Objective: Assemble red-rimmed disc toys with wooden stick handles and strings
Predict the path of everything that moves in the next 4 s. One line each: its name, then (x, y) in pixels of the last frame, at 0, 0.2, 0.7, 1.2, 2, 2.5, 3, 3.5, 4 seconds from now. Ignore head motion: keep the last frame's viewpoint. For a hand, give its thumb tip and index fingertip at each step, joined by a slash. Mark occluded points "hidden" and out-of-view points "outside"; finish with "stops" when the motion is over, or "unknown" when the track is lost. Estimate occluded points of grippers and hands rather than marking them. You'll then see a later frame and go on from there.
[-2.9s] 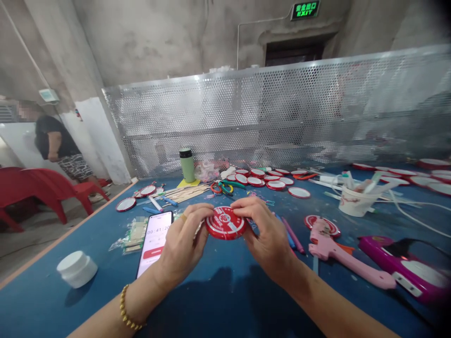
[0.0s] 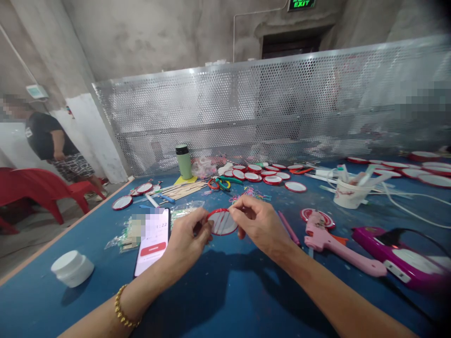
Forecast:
red-rimmed white disc: (223, 222) (223, 222) (217, 219) (218, 225) (222, 230) (222, 229) (224, 228) (224, 225) (226, 232)
left hand: (212, 223)/(208, 232) (214, 223)/(208, 231) (217, 224)/(209, 227) (219, 232)/(211, 230) (220, 237)/(212, 234) (223, 232)/(215, 234) (223, 224)/(221, 229) stops
right hand: (231, 210)/(232, 217) (231, 210)/(231, 216) (266, 185)/(262, 185) (258, 201)/(255, 201) (255, 198)/(254, 200) (253, 186)/(251, 189) (223, 220)/(224, 221) (226, 222)/(228, 223) (222, 225)/(226, 226)

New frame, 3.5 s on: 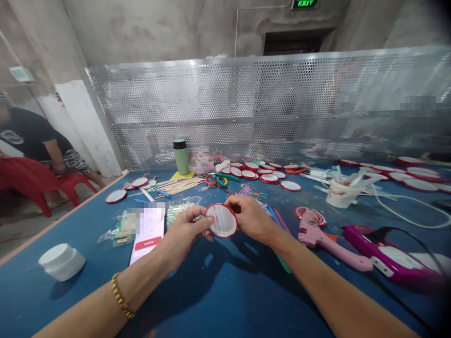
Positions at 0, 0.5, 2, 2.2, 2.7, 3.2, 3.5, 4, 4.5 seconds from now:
red-rimmed white disc: (221, 221) (223, 227) (224, 231) (219, 217) (219, 219) (218, 217) (210, 209) (208, 206) (207, 207)
left hand: (221, 220)/(217, 222) (222, 222)/(219, 224) (225, 223)/(224, 226) (219, 216)/(214, 220) (220, 216)/(214, 223) (218, 214)/(213, 219) (211, 208)/(207, 212) (208, 205)/(203, 210) (207, 206)/(202, 210)
right hand: (223, 217)/(225, 218) (219, 220)/(223, 221) (236, 200)/(227, 189) (238, 193)/(230, 183) (215, 220)/(213, 203) (213, 220)/(212, 216) (215, 208)/(210, 209) (217, 203)/(216, 210) (217, 205)/(215, 208)

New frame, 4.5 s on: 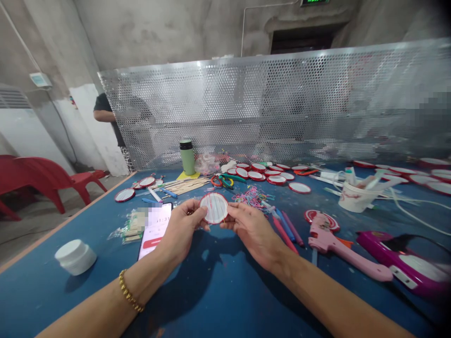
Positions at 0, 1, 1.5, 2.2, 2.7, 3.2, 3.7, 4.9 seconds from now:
red-rimmed white disc: (214, 208) (217, 209) (225, 220) (226, 223) (227, 225) (227, 224) (227, 223) (234, 213)
left hand: (214, 207)/(208, 211) (216, 209)/(210, 213) (221, 218)/(216, 223) (223, 220)/(217, 225) (222, 221)/(217, 225) (225, 220)/(217, 226) (224, 221)/(216, 226) (220, 222)/(219, 214)
right hand: (224, 206)/(222, 209) (231, 203)/(227, 207) (233, 198)/(230, 209) (230, 205)/(232, 216) (230, 205)/(232, 214) (230, 206)/(232, 214) (230, 206)/(232, 211) (239, 211)/(242, 211)

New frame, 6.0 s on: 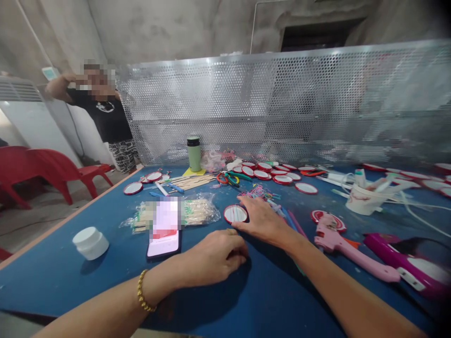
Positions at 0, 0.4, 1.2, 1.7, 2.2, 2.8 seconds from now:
red-rimmed white disc: (235, 214) (250, 189) (228, 188) (231, 200) (231, 196) (243, 202)
right hand: (233, 223)/(237, 199) (243, 199)/(250, 178) (231, 191)/(231, 183) (236, 198)/(237, 191) (235, 195)/(235, 188) (238, 207)/(242, 193)

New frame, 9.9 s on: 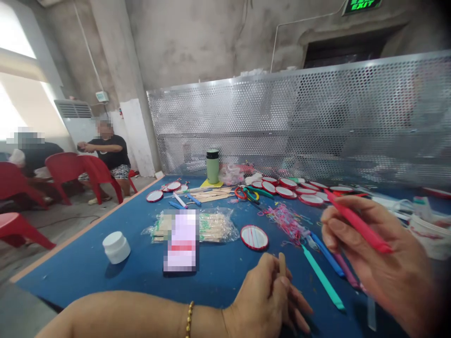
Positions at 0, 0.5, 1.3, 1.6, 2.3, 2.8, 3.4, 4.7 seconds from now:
red marker pen: (358, 223) (364, 254) (379, 325) (368, 324) (357, 324) (356, 324) (354, 323) (359, 330)
flat wooden stick: (283, 272) (301, 280) (291, 299) (295, 305) stops
left hand: (293, 269)/(289, 281) (303, 279)/(315, 311) (309, 288)/(301, 307) (313, 294)/(306, 314) (312, 296)/(312, 317) (312, 298)/(312, 320) stops

